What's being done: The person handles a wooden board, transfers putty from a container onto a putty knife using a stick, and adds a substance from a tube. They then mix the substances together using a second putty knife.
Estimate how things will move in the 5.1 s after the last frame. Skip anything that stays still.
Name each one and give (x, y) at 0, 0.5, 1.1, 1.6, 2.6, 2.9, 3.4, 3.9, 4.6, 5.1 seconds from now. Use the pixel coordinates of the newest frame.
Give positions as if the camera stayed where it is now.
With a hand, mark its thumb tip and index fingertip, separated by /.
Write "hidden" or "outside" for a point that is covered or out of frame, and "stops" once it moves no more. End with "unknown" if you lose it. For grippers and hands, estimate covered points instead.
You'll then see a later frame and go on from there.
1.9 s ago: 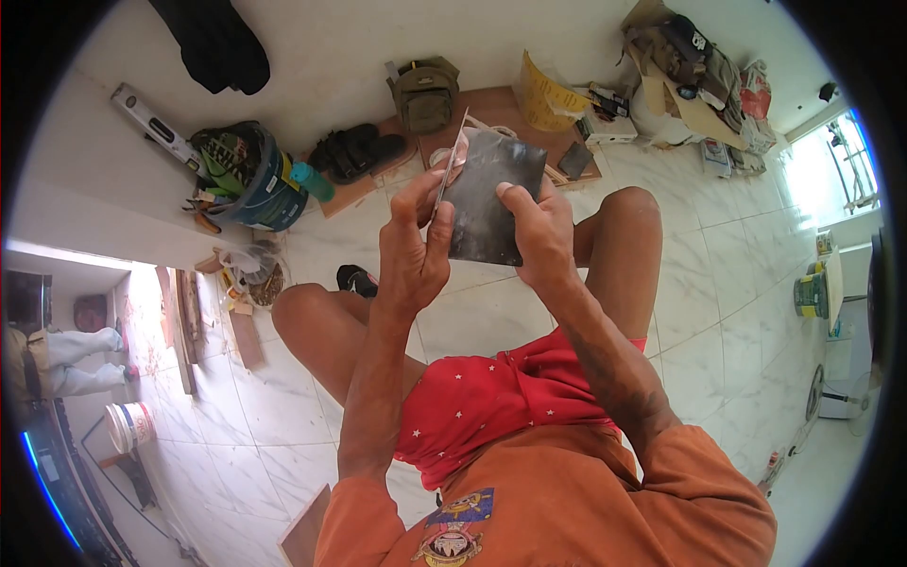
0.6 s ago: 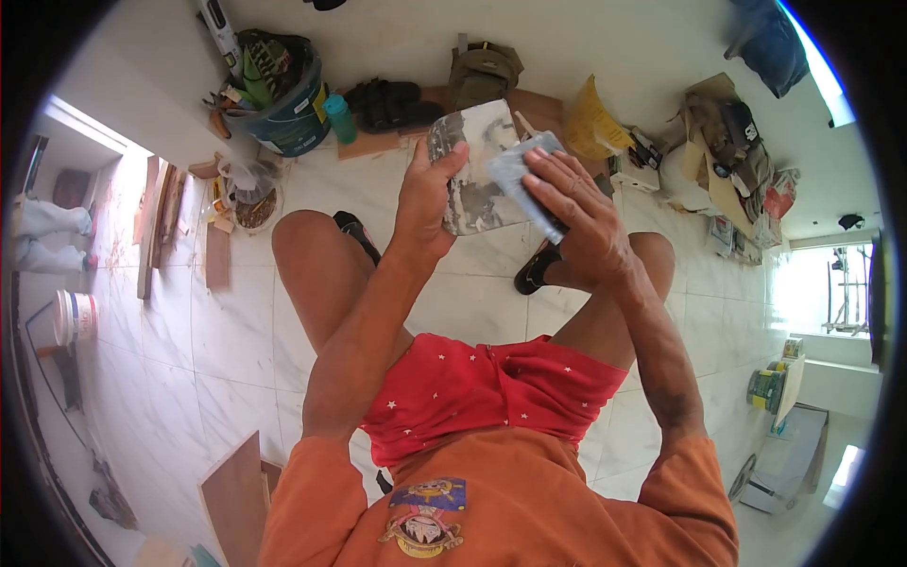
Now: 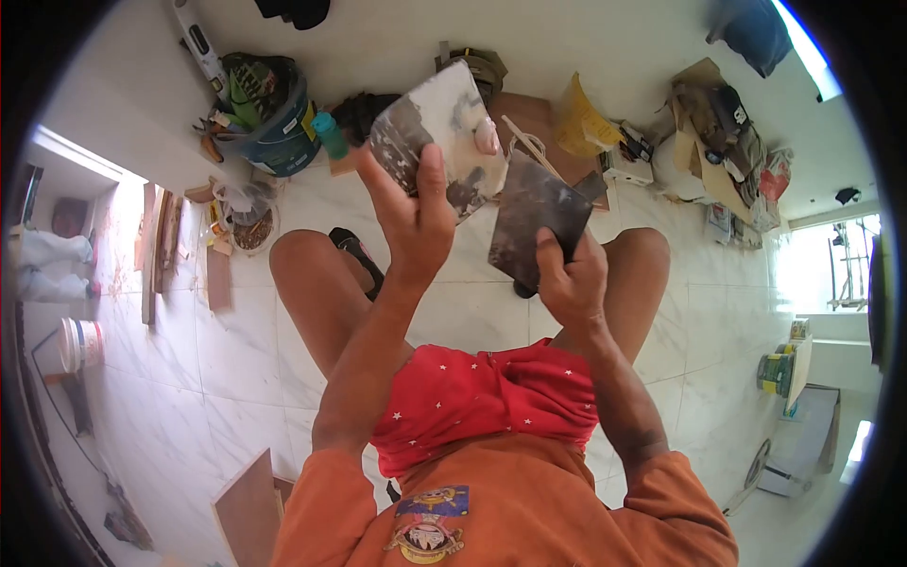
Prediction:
putty-stained wide metal putty knife: (441, 139) (490, 141) (463, 180) (451, 164) (440, 160) (433, 160) (434, 162) (444, 164) (461, 180) (461, 178)
dark metal putty knife: (539, 220) (529, 203) (503, 182) (564, 180) (526, 184) (509, 183) (506, 186) (513, 167) (529, 184) (536, 186)
left hand: (432, 151)/(389, 124) (483, 177)/(474, 142) (434, 154)/(440, 142) (419, 136)/(430, 116) (410, 141)/(403, 127) (406, 142)/(397, 131) (414, 143)/(401, 129) (418, 145)/(408, 131) (440, 151)/(449, 139) (441, 153)/(448, 137)
right hand: (547, 233)/(544, 217) (538, 201)/(534, 188) (547, 203)/(508, 170) (574, 190)/(565, 166) (559, 220)/(524, 176) (549, 215)/(514, 172) (553, 209)/(513, 166) (562, 204)/(524, 159) (582, 216)/(538, 175) (584, 244)/(539, 175)

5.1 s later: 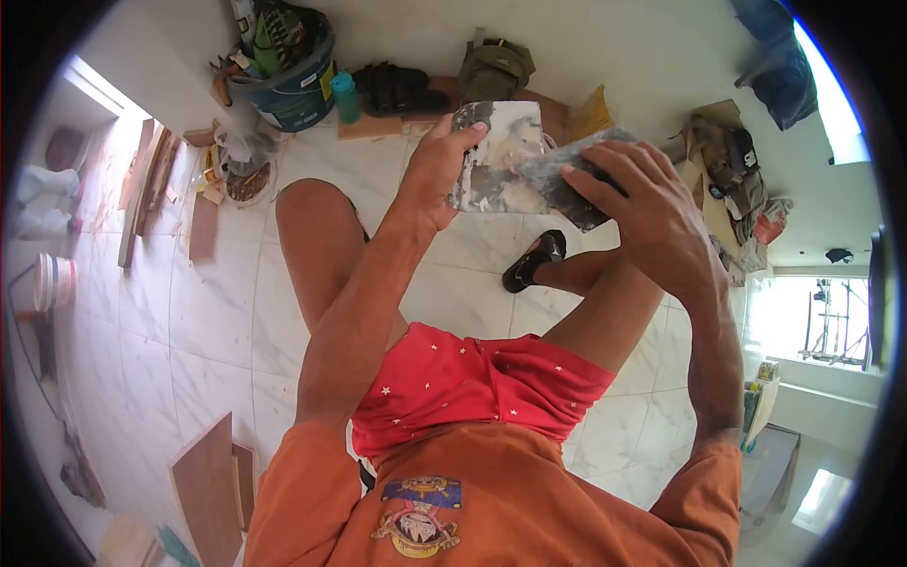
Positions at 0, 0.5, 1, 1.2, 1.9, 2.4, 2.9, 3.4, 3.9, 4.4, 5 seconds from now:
putty-stained wide metal putty knife: (497, 156) (504, 162) (507, 162) (506, 158) (502, 152) (496, 141) (493, 134) (459, 113) (432, 106) (421, 121) (462, 130)
dark metal putty knife: (578, 177) (572, 176) (572, 171) (580, 165) (578, 165) (569, 168) (567, 163) (600, 162) (555, 192) (596, 182) (581, 163)
left hand: (485, 127)/(491, 114) (494, 126)/(493, 116) (495, 126)/(486, 112) (488, 125)/(486, 115) (481, 119)/(480, 109) (468, 110)/(479, 101) (466, 104)/(470, 93) (429, 95)/(416, 73) (401, 94)/(375, 76) (393, 98)/(369, 91) (446, 96)/(427, 95)
right hand: (610, 242)/(587, 167) (614, 208)/(581, 168) (616, 206)/(588, 162) (607, 223)/(589, 162) (615, 212)/(588, 161) (611, 198)/(575, 158) (595, 196)/(574, 146) (607, 187)/(597, 161) (568, 202)/(559, 186) (611, 168)/(601, 162) (582, 150)/(583, 148)

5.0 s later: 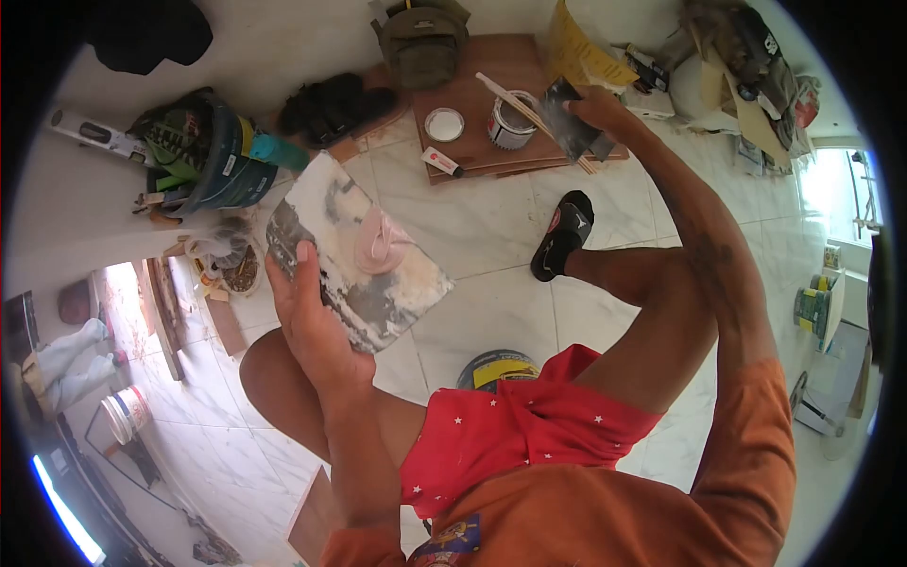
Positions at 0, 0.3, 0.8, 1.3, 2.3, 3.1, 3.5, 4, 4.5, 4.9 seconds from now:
putty-stained wide metal putty knife: (360, 252) (369, 232) (387, 221) (378, 218) (382, 240) (398, 227) (421, 188) (455, 162) (449, 198) (447, 213)
dark metal putty knife: (574, 120) (566, 130) (563, 158) (598, 141) (568, 148) (578, 186) (612, 186) (729, 258) (760, 258) (760, 266)
long wooden stick: (527, 112) (527, 112) (521, 104) (539, 88) (539, 120) (547, 136) (564, 131) (660, 223) (681, 289) (680, 311)
left hand: (301, 242)/(296, 219) (316, 220)/(310, 206) (337, 203)/(330, 189) (332, 209)/(338, 189) (335, 229)/(336, 206) (353, 214)/(351, 192) (378, 177)/(370, 159) (418, 143)/(417, 119) (414, 165)/(419, 123) (418, 179)/(445, 154)
right hand: (569, 105)/(569, 98) (567, 110)/(566, 103) (563, 146)/(564, 142) (602, 126)/(595, 111) (569, 124)/(560, 102) (585, 171)/(585, 170) (622, 181)/(623, 173) (755, 269)/(760, 256) (796, 289)/(798, 281) (801, 291)/(806, 282)

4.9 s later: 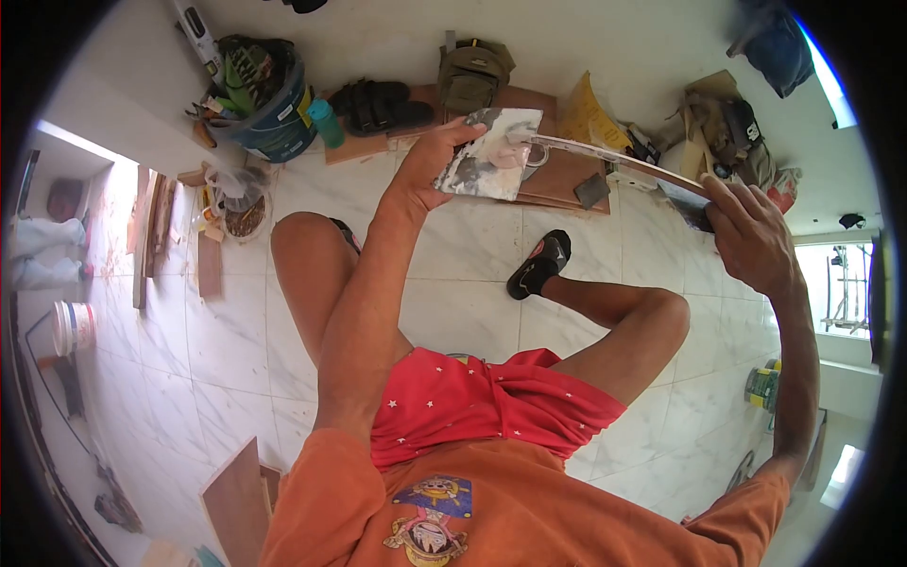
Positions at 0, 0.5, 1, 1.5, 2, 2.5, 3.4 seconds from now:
putty-stained wide metal putty knife: (490, 153) (479, 149) (420, 144) (312, 244) (267, 283) (270, 318) (234, 361)
dark metal putty knife: (687, 207) (703, 211) (640, 189) (525, 177) (517, 155) (392, 117) (462, 262)
long wooden stick: (624, 160) (622, 151) (586, 121) (525, 133) (512, 125) hidden hidden
left hand: (484, 123)/(499, 121) (468, 126)/(485, 131) (384, 124)/(387, 102) (269, 247)/(247, 213) (242, 297)/(225, 286) (258, 334)/(242, 337) (229, 377)/(228, 386)
right hand: (721, 224)/(721, 212) (734, 231)/(736, 218) (646, 178)/(651, 169) (535, 171)/(531, 172) (531, 168)/(532, 154) (404, 121)/(400, 120) (450, 265)/(453, 262)

